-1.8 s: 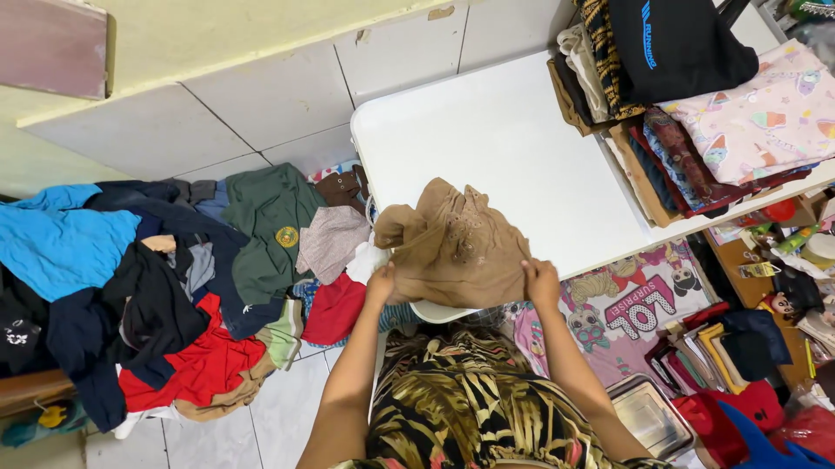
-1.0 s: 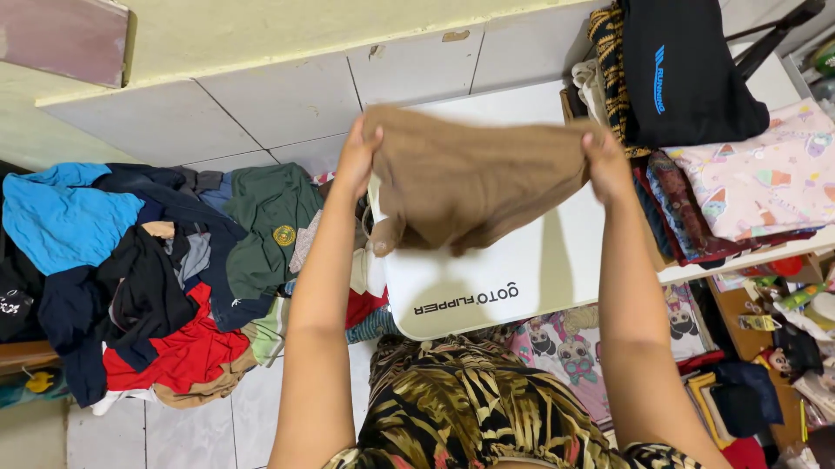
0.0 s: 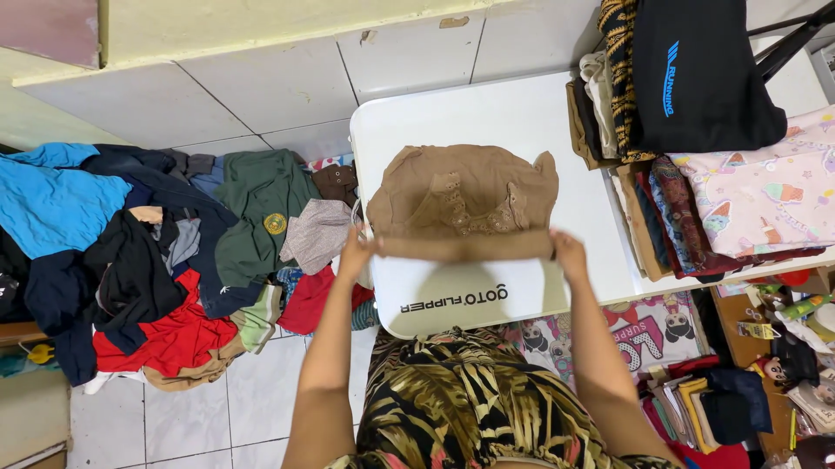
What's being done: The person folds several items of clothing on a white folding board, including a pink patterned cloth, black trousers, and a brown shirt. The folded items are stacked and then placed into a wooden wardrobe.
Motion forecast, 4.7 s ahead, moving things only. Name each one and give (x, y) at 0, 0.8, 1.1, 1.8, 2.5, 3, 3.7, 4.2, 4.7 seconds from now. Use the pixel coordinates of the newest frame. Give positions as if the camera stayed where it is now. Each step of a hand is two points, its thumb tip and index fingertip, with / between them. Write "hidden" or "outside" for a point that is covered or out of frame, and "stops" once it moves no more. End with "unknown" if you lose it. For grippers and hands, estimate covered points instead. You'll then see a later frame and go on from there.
brown shirt: (462, 208) (474, 190) (467, 222) (465, 250) (462, 223) (462, 239) (461, 264) (465, 280) (475, 243)
left hand: (383, 241)/(369, 225) (392, 231)/(363, 189) (378, 288)/(371, 261) (385, 297)/(377, 281) (413, 238)/(384, 216) (401, 283)/(401, 271) (385, 306)/(377, 301) (446, 249)/(420, 222) (397, 161)/(397, 146)
right hand: (551, 225)/(546, 227) (580, 245)/(584, 250) (539, 292)/(538, 286) (560, 288)/(560, 288) (511, 226)/(533, 212) (540, 271)/(533, 266) (520, 303)/(529, 284) (488, 260)/(496, 246) (570, 192)/(571, 181)

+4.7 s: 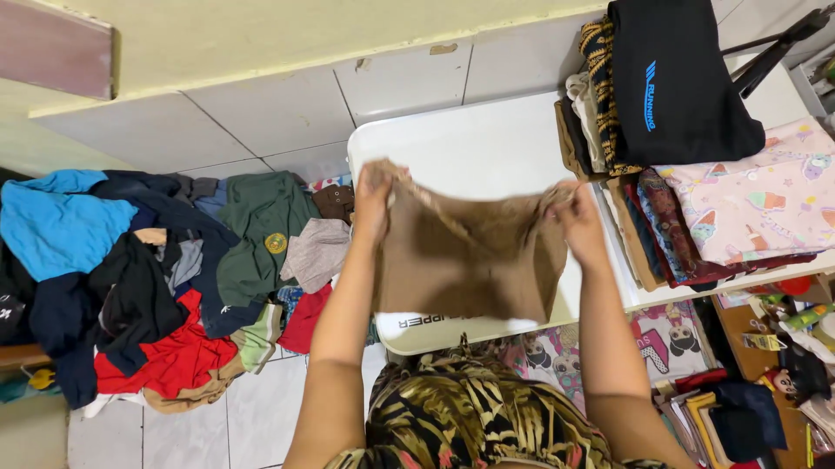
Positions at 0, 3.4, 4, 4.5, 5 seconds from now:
brown shirt: (467, 254) (379, 119) (434, 240) (439, 235) (483, 224)
left hand: (390, 179)/(389, 164) (96, 60)/(56, 34) (308, 349)/(294, 343) (320, 315)/(305, 292) (438, 247)/(428, 223)
right hand: (555, 203)/(554, 193) (529, 129)/(514, 120) (503, 237)/(498, 225) (434, 308)/(422, 267) (439, 304)/(440, 298)

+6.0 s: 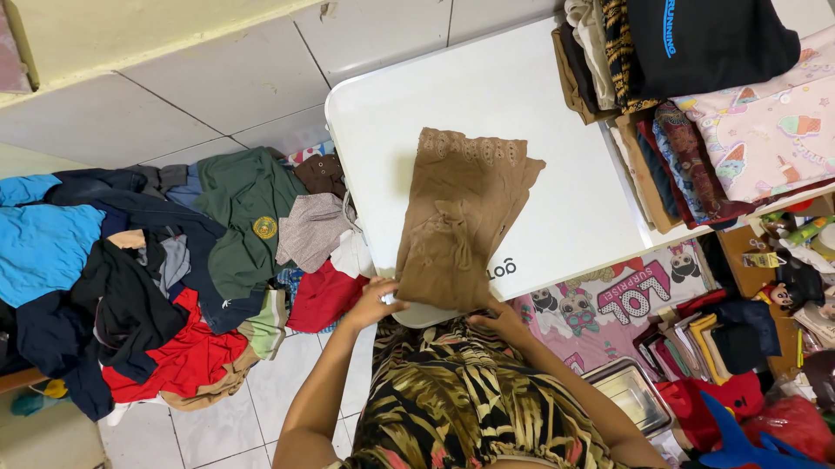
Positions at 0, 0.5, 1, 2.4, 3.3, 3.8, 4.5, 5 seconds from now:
brown shirt: (459, 219) (469, 236) (467, 197) (463, 199) (560, 202) outside stops
left hand: (405, 303)/(403, 290) (421, 299)/(422, 288) (427, 196)/(402, 190) (425, 210)/(409, 212) (523, 182)/(520, 155) (756, 94)/(777, 64) (685, 114)/(725, 71) (707, 118)/(755, 78)
right hand: (473, 317)/(472, 308) (508, 309)/(506, 306) (506, 205)/(519, 197) (490, 209)/(529, 193) (585, 232)/(580, 227) (821, 144)/outside (746, 219)/(723, 222) (727, 207)/(696, 204)

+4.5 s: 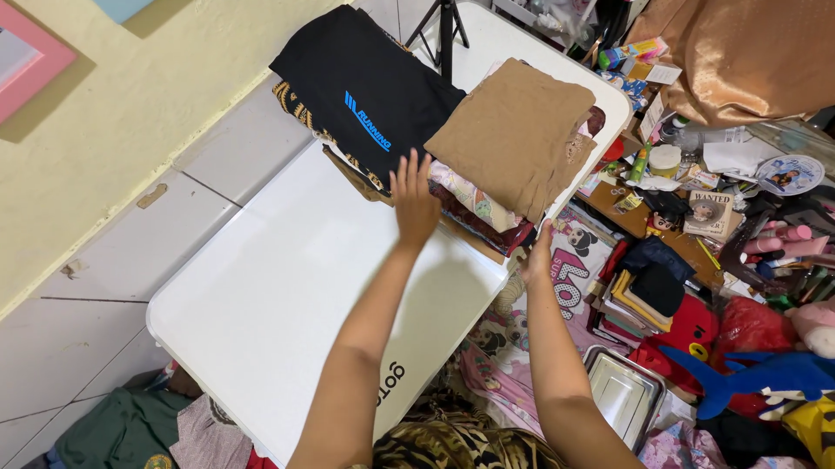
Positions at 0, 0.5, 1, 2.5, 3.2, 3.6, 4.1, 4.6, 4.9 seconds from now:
brown shirt: (515, 137) (515, 137) (522, 147) (474, 246) (475, 248) (477, 276) (410, 331) (358, 359) (363, 351)
stack of folded clothes with pink patterned cloth: (489, 195) (487, 195) (509, 169) (465, 260) (462, 261) (459, 284) (391, 337) (343, 371) (348, 363)
left hand: (431, 192)/(430, 154) (444, 193)/(447, 155) (507, 221)/(505, 182) (452, 301)/(453, 272) (446, 265)/(430, 216) (451, 298)/(434, 246) (395, 365)/(356, 322) (351, 394)/(308, 364) (332, 395)/(282, 375)
right hand: (547, 221)/(541, 224) (530, 219)/(514, 221) (519, 221)/(504, 218) (498, 308)/(482, 298) (503, 278)/(477, 273) (492, 281)/(469, 275) (434, 291)/(410, 286) (376, 312)/(349, 306) (415, 308)/(410, 296)

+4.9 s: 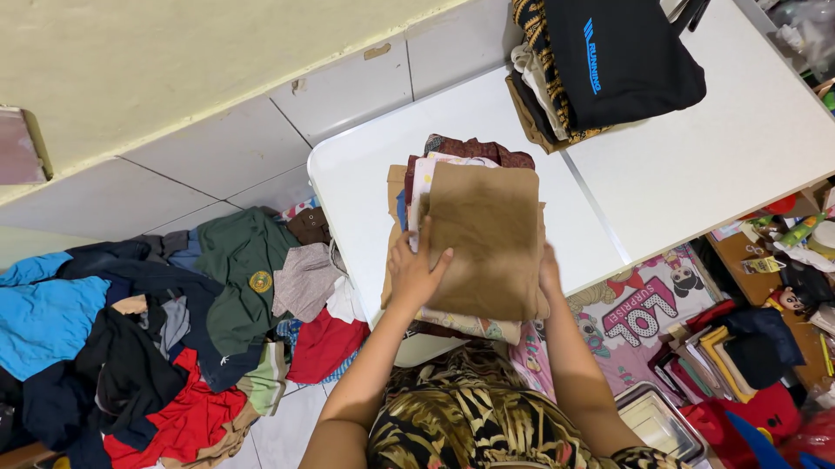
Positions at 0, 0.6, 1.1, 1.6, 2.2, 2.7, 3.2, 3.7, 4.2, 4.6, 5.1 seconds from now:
brown shirt: (483, 241) (465, 235) (469, 238) (463, 246) (456, 250) (462, 256) (457, 272) (402, 279) (332, 337) (316, 347) (362, 308)
stack of folded clothes with pink patterned cloth: (467, 244) (460, 240) (462, 240) (457, 247) (451, 251) (456, 258) (450, 270) (396, 281) (327, 342) (312, 353) (353, 312)
left hand: (451, 256)/(424, 219) (438, 247)/(401, 218) (387, 225)/(391, 225) (384, 228)/(397, 243) (394, 234)/(415, 234) (390, 245)/(416, 240) (390, 261)/(415, 253) (336, 299)/(359, 279) (276, 382)/(294, 351) (267, 387)/(285, 359) (316, 314)/(337, 299)
right hand: (540, 230)/(532, 225) (490, 231)/(515, 207) (567, 233)/(561, 224) (517, 225)/(493, 231) (495, 217)/(482, 209) (504, 221)/(490, 206) (484, 225)/(470, 215) (425, 240)/(412, 232) (333, 288)/(326, 283) (312, 298)/(309, 292) (347, 265)/(343, 259)

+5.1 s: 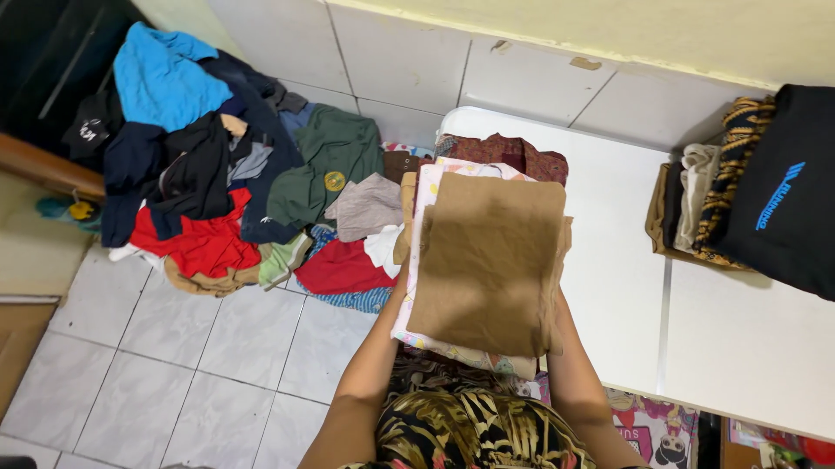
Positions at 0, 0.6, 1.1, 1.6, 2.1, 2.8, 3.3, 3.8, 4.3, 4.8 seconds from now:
brown shirt: (488, 263) (514, 254) (518, 255) (518, 266) (515, 270) (423, 282) (337, 314) (238, 345) (168, 348) (82, 356)
stack of folded clothes with pink patterned cloth: (478, 261) (504, 253) (506, 254) (507, 264) (503, 267) (410, 283) (328, 320) (231, 353) (165, 358) (81, 368)
left hand: (430, 241)/(448, 242) (435, 234)/(429, 229) (439, 226)/(436, 235) (445, 234)/(459, 239) (444, 241)/(457, 243) (349, 280)/(364, 270) (272, 339)/(285, 323) (168, 390)/(184, 367) (114, 413)/(132, 392) (27, 434)/(54, 412)
right hand: (531, 220)/(522, 214) (579, 216)/(555, 212) (577, 215)/(554, 212) (591, 213)/(568, 210) (581, 220)/(559, 216) (477, 229)/(458, 229) (376, 259)/(362, 262) (281, 292)/(272, 297) (205, 295)/(200, 304) (118, 294)/(117, 306)

